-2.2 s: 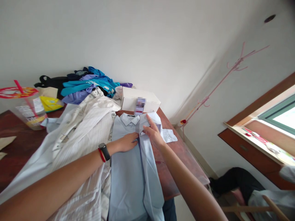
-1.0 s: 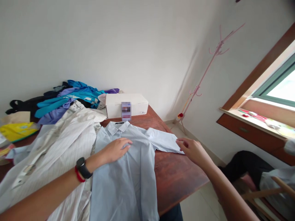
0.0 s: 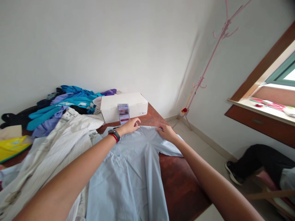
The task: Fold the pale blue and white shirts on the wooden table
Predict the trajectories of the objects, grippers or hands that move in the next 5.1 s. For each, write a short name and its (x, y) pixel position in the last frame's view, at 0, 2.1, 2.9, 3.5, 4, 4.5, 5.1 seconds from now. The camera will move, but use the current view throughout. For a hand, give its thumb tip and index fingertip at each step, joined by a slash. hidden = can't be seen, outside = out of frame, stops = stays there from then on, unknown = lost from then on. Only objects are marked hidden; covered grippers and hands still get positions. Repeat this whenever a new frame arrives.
pale blue shirt: (129, 169) (120, 192) (116, 205) (121, 206) (119, 212) (125, 195) (120, 202)
left hand: (139, 127)/(140, 124) (148, 212)/(150, 216) outside outside outside (132, 168)/(126, 164) (133, 170)/(123, 171)
right hand: (157, 129)/(159, 132) (149, 165)/(154, 172) (135, 202)/(128, 189) (134, 202)/(129, 187) (136, 177)/(134, 174) (135, 146)/(134, 137) (117, 135)/(118, 137)

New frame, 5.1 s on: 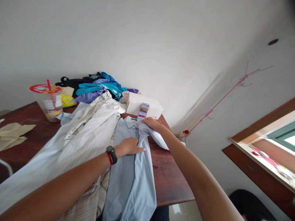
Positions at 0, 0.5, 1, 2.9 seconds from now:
right hand: (141, 122)/(139, 124) (138, 127)/(138, 128) unknown

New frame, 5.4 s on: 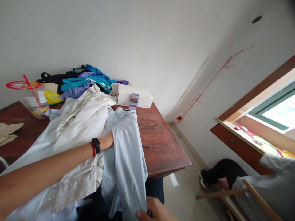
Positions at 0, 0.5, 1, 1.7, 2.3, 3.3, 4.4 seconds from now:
pale blue shirt: (125, 153) (125, 150) (125, 147) (124, 141) stops
right hand: (137, 216)/(146, 218) (146, 204)/(149, 207) (140, 116)/(139, 115) (137, 116)/(136, 116) (136, 115)/(136, 112) (134, 117)/(134, 113) (132, 118)/(132, 120)

